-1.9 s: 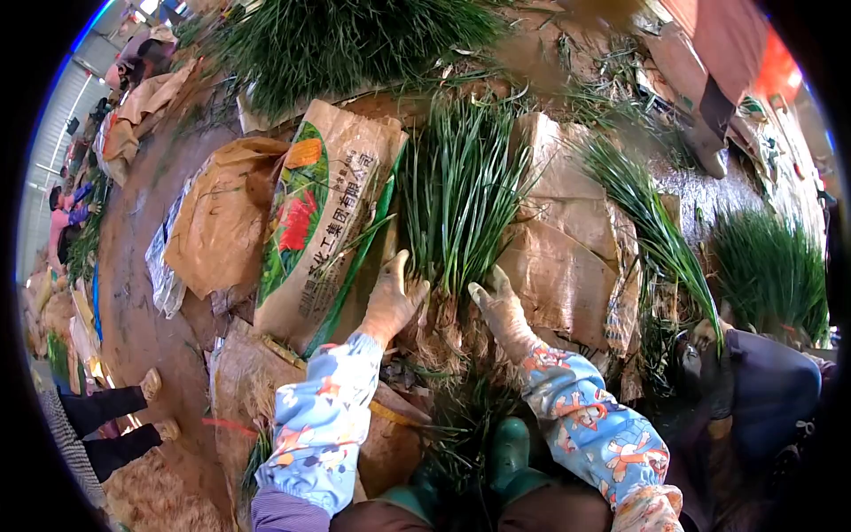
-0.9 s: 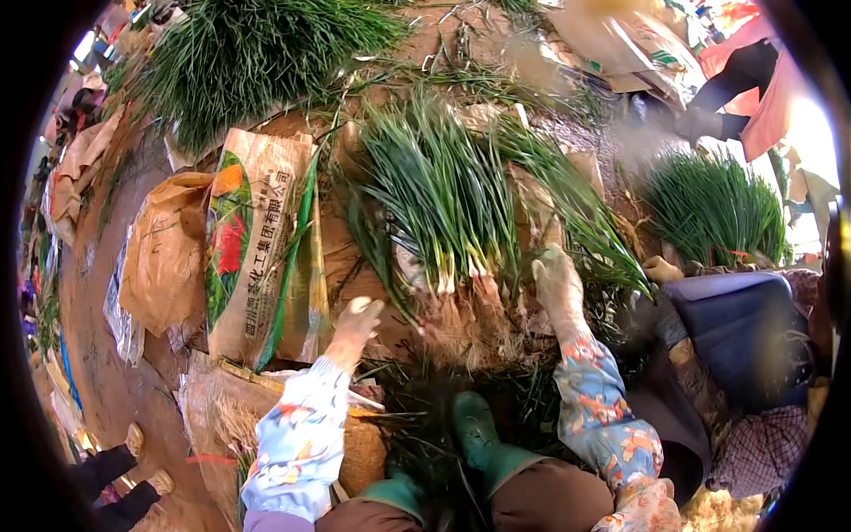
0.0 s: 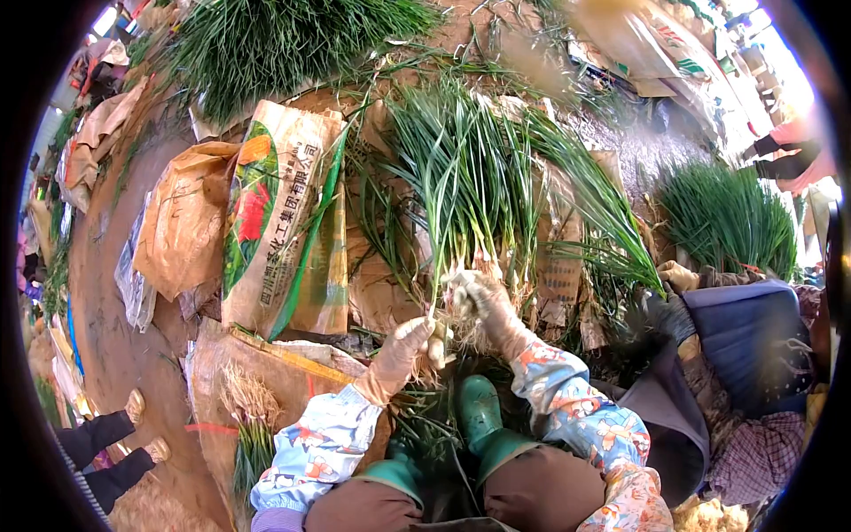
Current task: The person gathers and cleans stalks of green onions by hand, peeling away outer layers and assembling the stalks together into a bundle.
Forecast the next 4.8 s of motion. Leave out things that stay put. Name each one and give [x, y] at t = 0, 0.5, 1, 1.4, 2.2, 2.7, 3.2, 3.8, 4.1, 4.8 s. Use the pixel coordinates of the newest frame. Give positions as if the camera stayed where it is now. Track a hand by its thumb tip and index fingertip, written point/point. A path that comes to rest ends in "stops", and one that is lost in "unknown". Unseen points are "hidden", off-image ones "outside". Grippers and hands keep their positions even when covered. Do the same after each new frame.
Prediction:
bundle of cleaned green onions: [436, 266] [432, 278] [433, 285] [339, 249] [295, 277] [335, 280] [360, 278] [361, 286] [300, 275] [354, 297]
left hand: [432, 323]/[443, 334] [419, 324]/[433, 345] [420, 336]/[420, 358] [354, 294]/[371, 285] [319, 304]/[341, 298] [373, 328]/[382, 329] [388, 330]/[399, 349] [372, 336]/[390, 350] [303, 313]/[330, 318] [392, 332]/[401, 339]
right hand: [458, 279]/[447, 277] [447, 306]/[447, 302] [434, 348]/[437, 343] [421, 279]/[428, 268] [450, 375]/[453, 369] [414, 287]/[411, 273] [406, 312]/[408, 312] [381, 294]/[379, 302] [453, 289]/[456, 283] [385, 304]/[387, 318]

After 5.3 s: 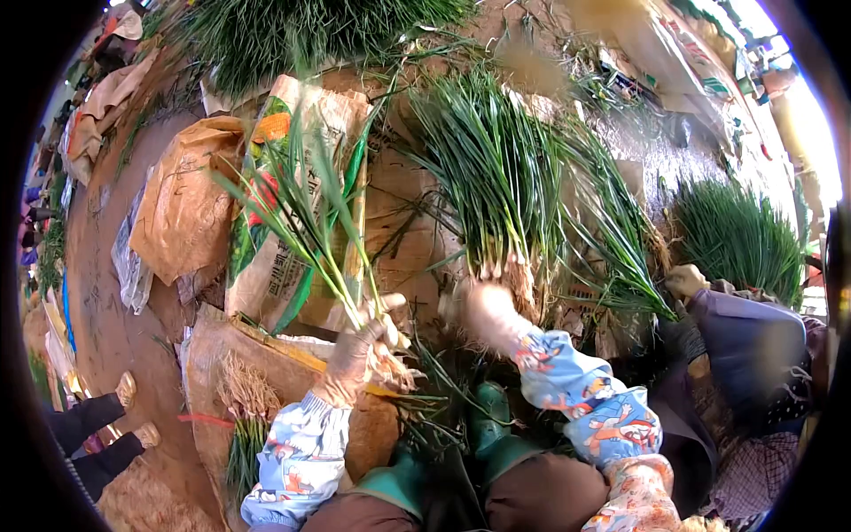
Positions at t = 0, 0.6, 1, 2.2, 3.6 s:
bundle of cleaned green onions: [335, 266] [382, 280] [371, 280] [398, 298] [385, 279]
left hand: [391, 322]/[405, 316] [420, 329]/[426, 350] [410, 336]/[416, 345] [420, 340]/[438, 350] [423, 330]/[433, 346]
right hand: [463, 304]/[471, 297] [424, 298]/[424, 311] [467, 336]/[464, 323] [426, 302]/[418, 311] [430, 299]/[437, 300]

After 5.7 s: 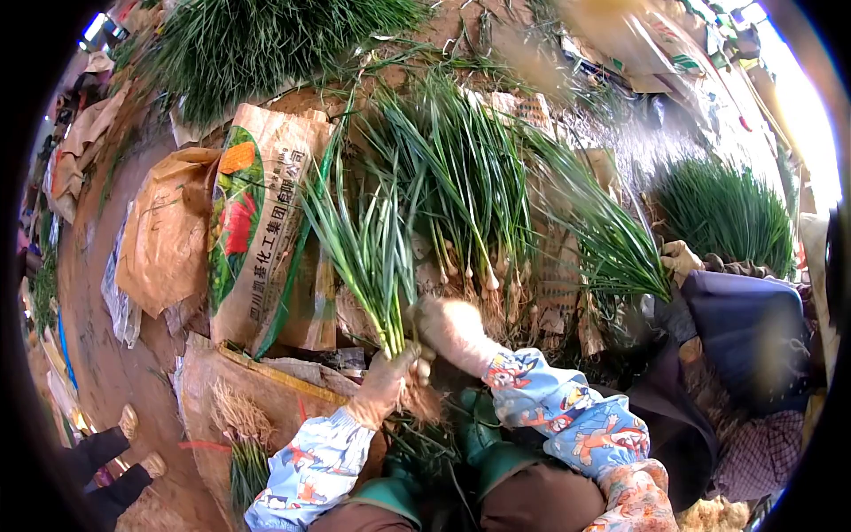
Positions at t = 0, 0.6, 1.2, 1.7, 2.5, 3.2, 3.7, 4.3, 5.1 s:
bundle of cleaned green onions: [379, 286] [370, 296] [374, 296] [385, 300] [352, 287] [357, 285] [335, 291] [341, 277] [317, 285]
left hand: [414, 346]/[425, 358] [402, 356]/[422, 364] [416, 342]/[430, 339] [413, 350]/[427, 360] [401, 346]/[414, 342] [393, 336]/[404, 350] [367, 344]/[373, 369] [398, 333]/[410, 338] [379, 336]/[394, 337]
right hand: [423, 319]/[433, 313] [407, 316]/[414, 316] [477, 251]/[483, 236] [458, 290]/[460, 293] [430, 229]/[449, 225] [417, 278]/[400, 290] [459, 267]/[464, 270] [416, 291]/[403, 278] [415, 258]/[415, 238]

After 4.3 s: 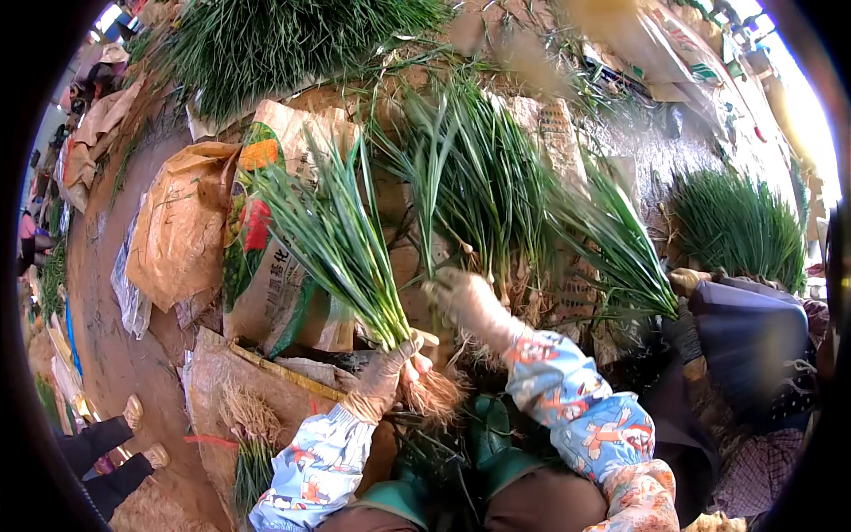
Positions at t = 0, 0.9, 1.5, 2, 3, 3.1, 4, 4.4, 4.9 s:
bundle of cleaned green onions: [362, 279] [335, 286] [339, 289] [331, 285] [369, 295] [370, 298] [366, 295] [357, 284] [392, 289]
left hand: [419, 338]/[429, 343] [397, 340]/[411, 341] [371, 343]/[379, 356] [359, 341]/[366, 359] [412, 349]/[424, 353] [419, 350]/[429, 356] [401, 352]/[419, 347] [403, 347]/[412, 342] [434, 352]/[441, 357]
right hand: [436, 296]/[424, 282] [435, 261]/[435, 241] [437, 364]/[431, 354] [462, 372]/[459, 375] [473, 267]/[486, 265] [457, 282]/[463, 268] [487, 228]/[506, 224] [500, 209]/[514, 203] [438, 312]/[439, 303]

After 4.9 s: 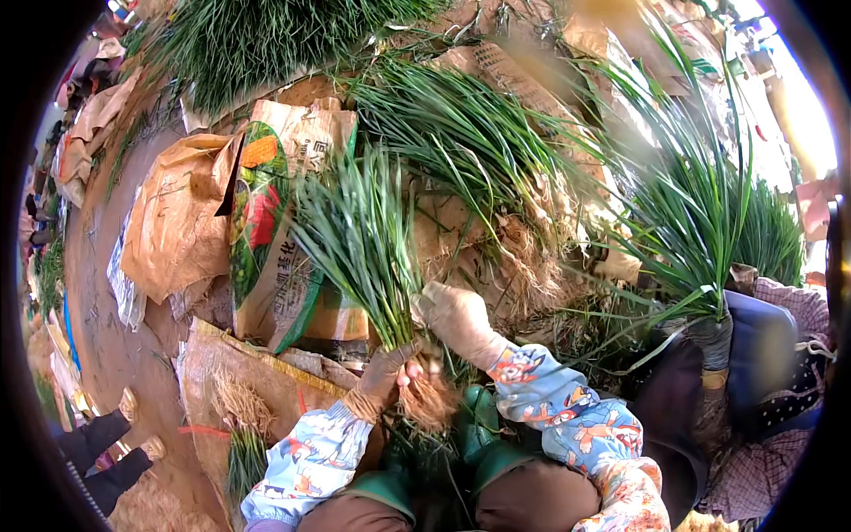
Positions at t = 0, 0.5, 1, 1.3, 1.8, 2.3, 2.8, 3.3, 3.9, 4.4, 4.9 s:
bundle of cleaned green onions: [376, 279] [327, 272] [351, 278] [353, 283] [304, 266] [299, 266] [334, 285] [322, 284] [293, 273] [265, 301] [276, 294]
left hand: [417, 343]/[426, 349] [373, 330]/[382, 326] [406, 336]/[415, 347] [386, 333]/[400, 344] [354, 328]/[367, 322] [353, 321]/[364, 310] [388, 335]/[398, 338] [358, 334]/[368, 339] [335, 317]/[349, 303] [280, 332]/[295, 315] [333, 353]/[344, 338]
right hand: [423, 303]/[425, 294] [468, 304]/[470, 297] [425, 310]/[410, 296] [393, 292]/[386, 295] [460, 278]/[463, 268] [453, 295]/[458, 294] [413, 314]/[407, 303] [425, 284]/[432, 283] [463, 349]/[460, 341] [439, 365]/[454, 353] [443, 273]/[434, 295]

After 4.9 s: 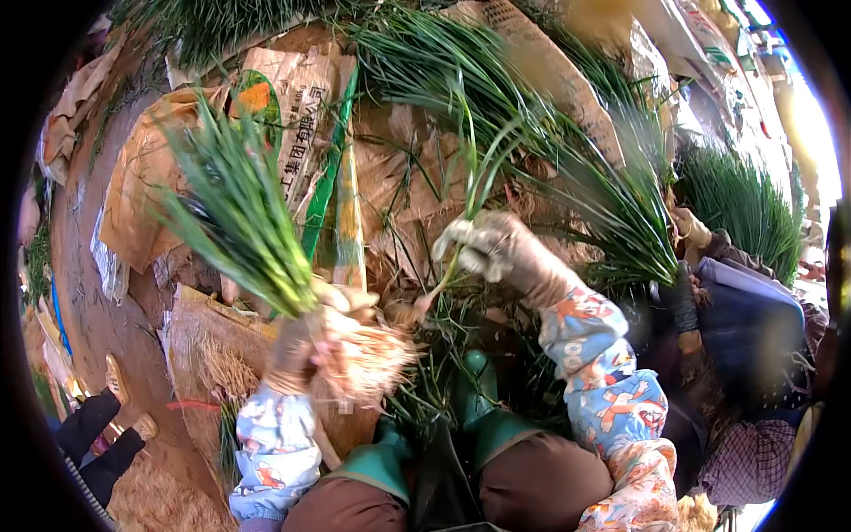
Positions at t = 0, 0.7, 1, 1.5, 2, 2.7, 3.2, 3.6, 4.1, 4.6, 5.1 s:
bundle of cleaned green onions: [266, 253] [343, 258] [343, 253] [289, 236] [323, 241] [339, 249] [342, 251] [295, 236] [303, 236] [338, 243] [321, 250]
left hand: [333, 319]/[344, 300] [366, 328]/[378, 335] [362, 333]/[373, 340] [328, 288]/[346, 268] [365, 304]/[381, 281] [383, 309]/[394, 314] [370, 320]/[380, 327] [346, 308]/[358, 305] [363, 301]/[371, 296] [373, 305]/[381, 307] [368, 304]/[381, 293]
right hand: [458, 228]/[446, 252] [456, 275]/[452, 267] [413, 244]/[403, 226] [499, 172]/[501, 158] [506, 131]/[502, 132] [384, 258]/[388, 266] [392, 264]/[386, 279] [452, 244]/[457, 239] [422, 202]/[419, 211] [403, 259]/[412, 261] [410, 211]/[418, 215]

